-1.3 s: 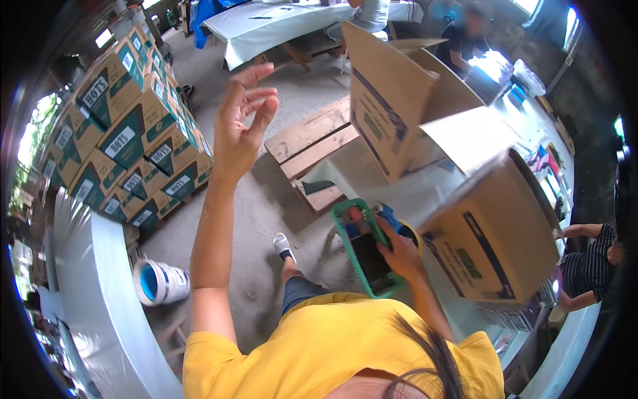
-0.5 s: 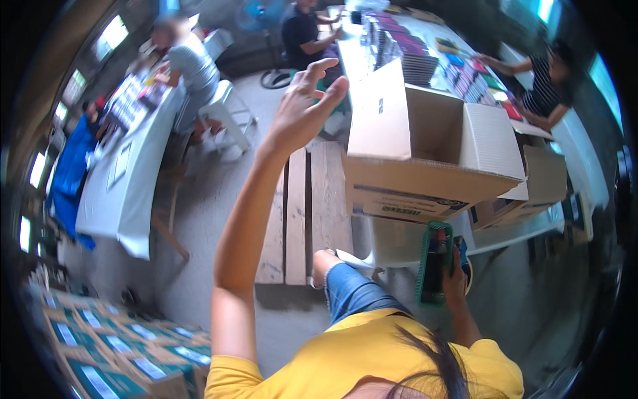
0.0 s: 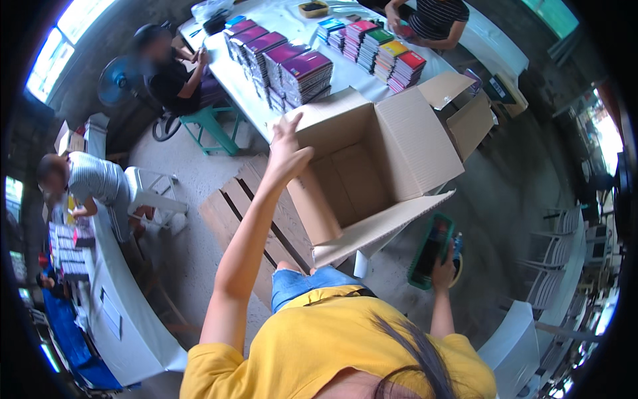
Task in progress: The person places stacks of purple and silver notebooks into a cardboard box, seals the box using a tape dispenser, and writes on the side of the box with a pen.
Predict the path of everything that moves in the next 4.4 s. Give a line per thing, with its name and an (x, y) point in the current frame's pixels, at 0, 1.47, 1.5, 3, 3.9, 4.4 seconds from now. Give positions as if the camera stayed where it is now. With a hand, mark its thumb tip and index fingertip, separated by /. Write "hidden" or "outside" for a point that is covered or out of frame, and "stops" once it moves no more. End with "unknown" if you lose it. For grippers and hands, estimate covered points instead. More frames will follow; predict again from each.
open cardboard box: (364, 175) (364, 175) (364, 175) (351, 202) (405, 289) (403, 259)
green plastic basket: (431, 251) (358, 92) (358, 94) stops
blue tape dispenser: (456, 259) (380, 112) (380, 116) (364, 100) stops
blue illustrated notebook pack: hidden (327, 108) (327, 108) (327, 108) (355, 142) hidden
left hand: (301, 150)/(294, 110) (304, 170)/(305, 168) (304, 171)/(304, 168) (318, 151)/(328, 145) (332, 156)/(352, 151) (355, 80)/(362, 74)
right hand: (440, 255)/(454, 240) (366, 94)/(382, 92) (363, 96)/(379, 95) (309, 269)/(321, 248) (359, 320)/(365, 336) (375, 305)/(386, 317)

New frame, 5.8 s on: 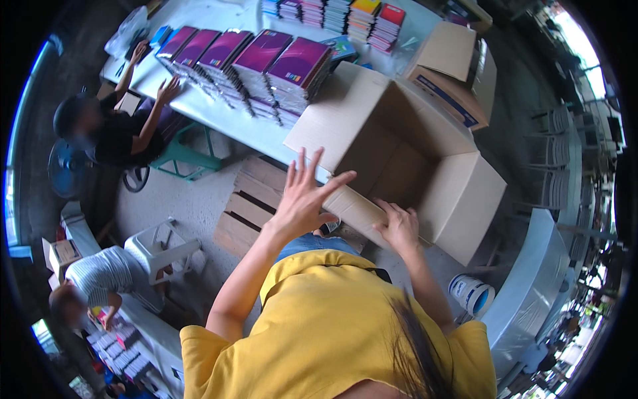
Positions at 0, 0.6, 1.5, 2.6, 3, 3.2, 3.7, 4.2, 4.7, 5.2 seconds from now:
open cardboard box: (399, 160) (438, 167) (399, 137) (404, 131) (404, 128) (401, 122) (406, 129) (406, 129) (400, 128) (401, 123)
purple spiral notebook stack: (300, 64) (300, 64) (300, 64) (411, 145) (364, 126) (365, 113) stops
purple spiral notebook stack: (262, 53) (262, 53) (262, 53) (262, 53) (262, 53) (262, 53) (265, 59) (360, 79) (403, 137) (386, 135)
left hand: (330, 215)/(350, 174) (341, 211)/(345, 206) (265, 91)/(264, 101) (356, 166)/(345, 114) (343, 164)/(344, 118) (330, 138)/(307, 108) (262, 77)/(246, 79) (342, 108)/(325, 64) (348, 167)/(348, 115) (341, 163)/(351, 117)
right hand: (379, 226)/(382, 203) (426, 246)/(425, 241) (364, 108)/(369, 96) (436, 157)/(421, 148) (366, 122)/(363, 129) (397, 99)/(408, 100) (268, 59)/(277, 59) (391, 107)/(367, 93) (408, 133)/(400, 136) (388, 131)/(389, 139)

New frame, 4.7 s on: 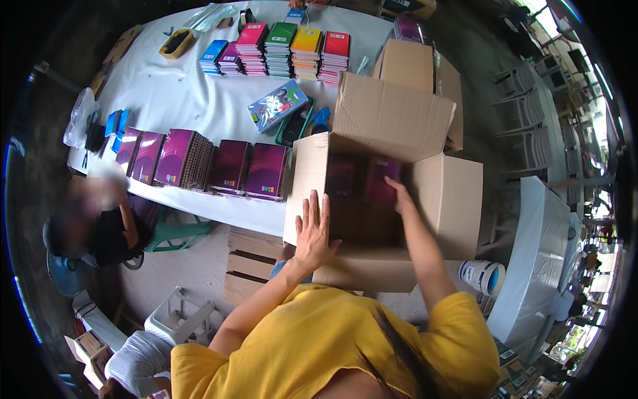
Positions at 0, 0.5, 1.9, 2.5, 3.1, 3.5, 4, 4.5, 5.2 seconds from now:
open cardboard box: (379, 185) (379, 179) (385, 194) (385, 194) (375, 197) (377, 191) (380, 194) (382, 192) (384, 198)
purple spiral notebook stack: (383, 182) (365, 180) (371, 184) stops
purple spiral notebook stack: (266, 171) (266, 171) (270, 170) (275, 178) (393, 212) (345, 223) (348, 223) (344, 217) hidden
purple spiral notebook stack: hidden hidden hidden hidden (270, 178) (270, 178) (270, 178) (270, 178) (286, 178)
left hand: (337, 243)/(324, 196) (328, 242)/(328, 197) (256, 178)/(262, 175) (268, 188)/(249, 192) (342, 258)/(294, 221) (353, 268)/(318, 227) (353, 269)/(322, 225) (345, 270)/(323, 226) (270, 183)/(272, 190)
right hand: (387, 176)/(380, 176) (366, 175)/(369, 178) (265, 158)/(278, 151) (287, 163)/(280, 165) (424, 203)/(399, 197) (343, 221)/(339, 229) (355, 220)/(353, 225) (339, 231)/(341, 227) (286, 166)/(296, 169)

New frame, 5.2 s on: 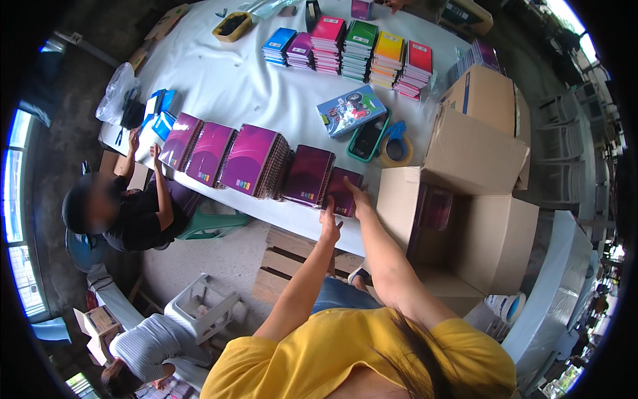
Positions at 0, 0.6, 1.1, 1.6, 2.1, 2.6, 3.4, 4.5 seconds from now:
purple spiral notebook stack: (344, 192) (370, 176) (388, 190) (482, 244) (458, 205) (447, 206) (456, 205) hidden
purple spiral notebook stack: hidden (353, 166) (336, 164) (402, 215) (381, 240) (409, 239) (438, 206) (456, 200)
left hand: (329, 197)/(326, 201) (375, 206)/(346, 181) (392, 228)/(327, 153) (394, 205)/(390, 197) (369, 233)/(371, 224) (407, 229)/(404, 222) (443, 202)/(421, 190) (294, 247)/(277, 233)
right hand: (345, 179)/(352, 181) (378, 185)/(363, 170) (402, 183)/(374, 155) (484, 234)/(513, 212) (457, 197)/(471, 189) (450, 212)/(443, 220) (471, 209)/(445, 213) (459, 203)/(453, 200)

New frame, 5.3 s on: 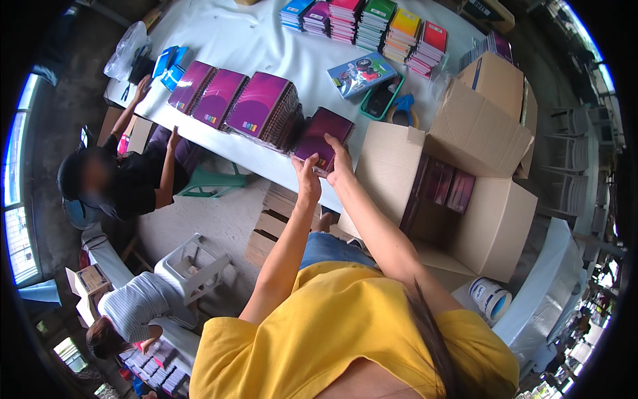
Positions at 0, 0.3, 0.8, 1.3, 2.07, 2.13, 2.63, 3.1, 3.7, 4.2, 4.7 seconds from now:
purple spiral notebook stack: (323, 141) (392, 158) (464, 232) (420, 220) hidden hidden hidden hidden hidden hidden hidden
purple spiral notebook stack: hidden (355, 145) (400, 211) (385, 218) (423, 223) stops
purple spiral notebook stack: hidden (312, 135) (312, 135) (312, 135) (312, 135) (312, 135) (317, 138) (351, 135) (454, 181) (453, 239) (450, 230)
purple spiral notebook stack: hidden hidden hidden hidden hidden hidden hidden (335, 121) (418, 162) (340, 200) (312, 228)
left hand: (314, 156)/(300, 143) (310, 193)/(291, 132) (382, 210)/(361, 169) (369, 224)/(337, 185) (313, 193)/(292, 177) (301, 192)/(278, 180) (302, 150)/(292, 161) (347, 155)/(320, 136) (400, 155)/(423, 154) (314, 201)/(333, 184) (289, 235)/(303, 214)
right hand: (327, 134)/(326, 135) (410, 161)/(377, 142) (466, 222)/(466, 218) (422, 224)/(432, 213) (421, 220)/(431, 216) (423, 218)/(431, 214) (317, 130)/(336, 135) (366, 135)/(351, 128) (475, 220)/(485, 156) (442, 241)/(454, 226) (439, 241)/(455, 221)

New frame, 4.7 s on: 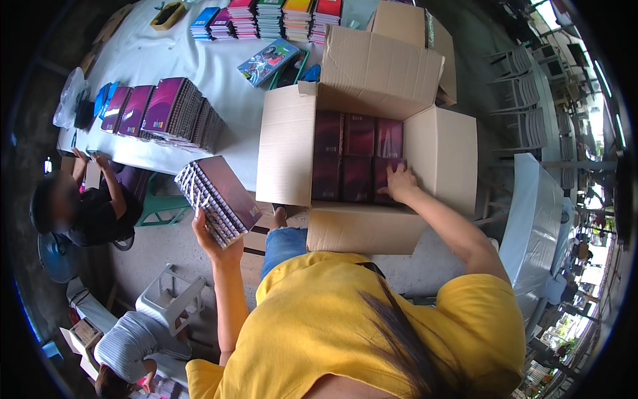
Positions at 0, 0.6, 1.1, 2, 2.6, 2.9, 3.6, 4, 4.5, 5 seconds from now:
open cardboard box: (367, 148) (367, 148) (370, 151) (360, 148) (354, 148) (356, 142) (354, 141) (355, 141) (353, 142) (350, 131)
purple spiral notebook stack: (218, 200) (274, 185) (407, 190) (379, 190) (376, 190) (376, 188) (388, 182) (380, 191) (379, 189) hidden
left hand: (196, 211)/(209, 190) (239, 190)/(264, 174) (361, 223)/(366, 182) (318, 205)/(318, 205) (316, 208)/(316, 206) (318, 206)/(317, 205) (318, 209)/(317, 206) (314, 206)/(316, 206) (316, 208)/(318, 204) (156, 134)/(164, 142)
right hand: (381, 194)/(392, 169) (377, 190)/(375, 182) (394, 189)/(393, 161) (379, 202)/(385, 170) (384, 197)/(379, 163) (389, 190)/(375, 164) (388, 172)/(374, 161) (382, 172)/(377, 149) (372, 195)/(371, 175) (187, 92)/(217, 83)

